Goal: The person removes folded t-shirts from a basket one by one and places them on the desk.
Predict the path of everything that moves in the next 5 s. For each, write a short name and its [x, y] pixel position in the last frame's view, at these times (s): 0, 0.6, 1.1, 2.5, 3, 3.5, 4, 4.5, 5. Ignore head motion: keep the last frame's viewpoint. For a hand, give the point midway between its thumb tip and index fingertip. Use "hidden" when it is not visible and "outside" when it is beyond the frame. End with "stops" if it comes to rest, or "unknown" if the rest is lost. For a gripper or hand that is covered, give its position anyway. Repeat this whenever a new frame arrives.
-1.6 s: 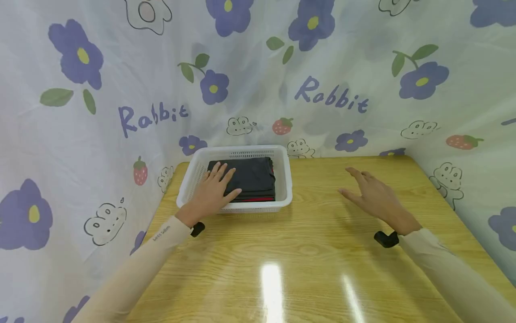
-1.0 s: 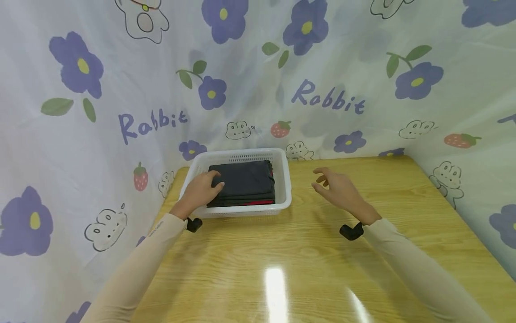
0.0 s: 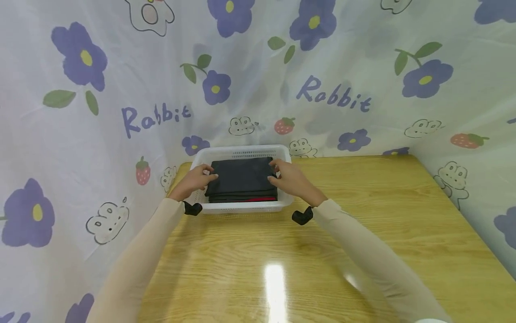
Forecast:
black folded t-shirt: [242, 177] [241, 177] [240, 177] [240, 176] [240, 176] [242, 174] [251, 171] [260, 169] [278, 166]
left hand: [206, 173] [206, 173] [207, 172] [212, 174] [212, 175] [212, 174] [218, 174] [227, 171] [243, 169]
right hand: [260, 172] [253, 175] [253, 169] [247, 174] [247, 172] [253, 169] [262, 167] [273, 163] [290, 162]

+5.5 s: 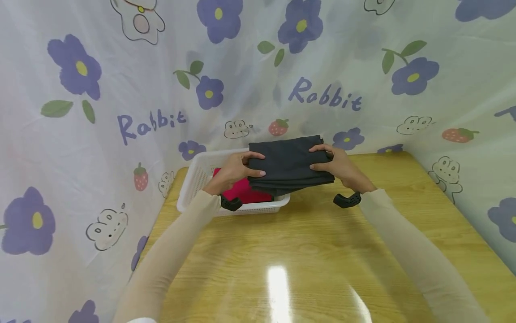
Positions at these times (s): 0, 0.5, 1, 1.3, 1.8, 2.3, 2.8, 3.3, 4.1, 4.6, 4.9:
black folded t-shirt: [289, 164] [305, 162] [322, 164] [331, 165] [345, 168] [355, 171] [359, 176] [359, 178] stops
left hand: [256, 167] [274, 164] [290, 165] [301, 167] [316, 169] [328, 174] [333, 179] stops
right hand: [303, 159] [321, 158] [336, 159] [345, 161] [358, 163] [367, 167] [370, 172] [370, 174] [374, 173] [375, 175] [377, 176]

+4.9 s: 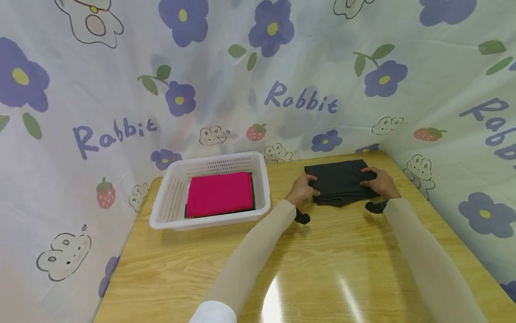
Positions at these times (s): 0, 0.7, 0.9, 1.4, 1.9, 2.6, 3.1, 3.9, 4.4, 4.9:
left hand: [312, 186] [311, 181] [309, 178] [281, 178] [245, 178] [202, 183] [186, 182] [189, 191] stops
right hand: [356, 177] [349, 163] [343, 160] [318, 163] [290, 169] [252, 176] [233, 185] [225, 193] stops

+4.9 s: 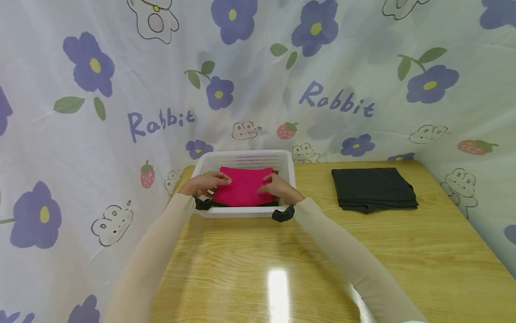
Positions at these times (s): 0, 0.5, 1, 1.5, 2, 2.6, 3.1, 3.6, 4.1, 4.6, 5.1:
pink-red folded t-shirt: [244, 187] [243, 185] [244, 182] [247, 179] [252, 179] [264, 178] [282, 181] [305, 186] [327, 195] [339, 206] [343, 219]
left hand: [221, 183] [223, 186] [220, 184] [222, 182] [229, 182] [240, 184] [255, 186] [277, 191] [297, 200] [313, 214] [317, 228]
right hand: [251, 186] [247, 183] [248, 181] [253, 177] [261, 177] [275, 178] [293, 180] [317, 187] [339, 197] [352, 210] [357, 223]

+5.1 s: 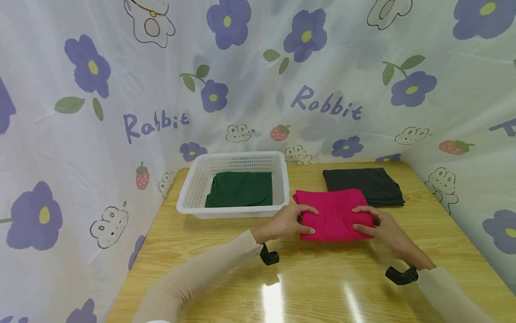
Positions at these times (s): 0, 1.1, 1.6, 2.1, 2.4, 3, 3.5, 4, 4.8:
pink-red folded t-shirt: [334, 215] [332, 232] [336, 234] [334, 235] stops
left hand: [309, 226] [308, 242] [305, 246] [300, 247] [301, 243] [282, 199] [249, 180] [225, 171] [214, 178]
right hand: [347, 220] [345, 235] [348, 237] [350, 236] [348, 226] [316, 206] [291, 191] [263, 180] [245, 185]

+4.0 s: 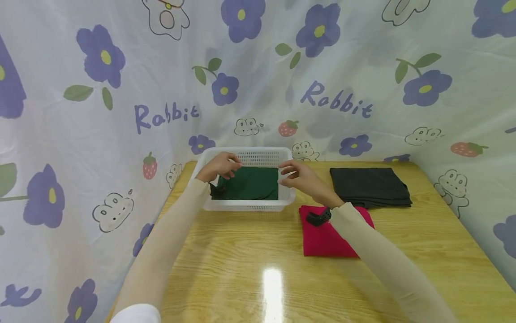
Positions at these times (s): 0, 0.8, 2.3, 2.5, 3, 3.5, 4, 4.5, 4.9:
dark green folded t-shirt: [248, 183] [248, 183] [247, 182] [247, 182] [247, 178] [248, 176] [254, 175] [267, 175] [277, 175]
left hand: [232, 164] [221, 172] [229, 180] [228, 181] [225, 177] [225, 174] [230, 173] [240, 173] [248, 173]
right hand: [271, 175] [252, 179] [253, 183] [253, 182] [252, 176] [256, 172] [265, 171] [277, 170] [286, 170]

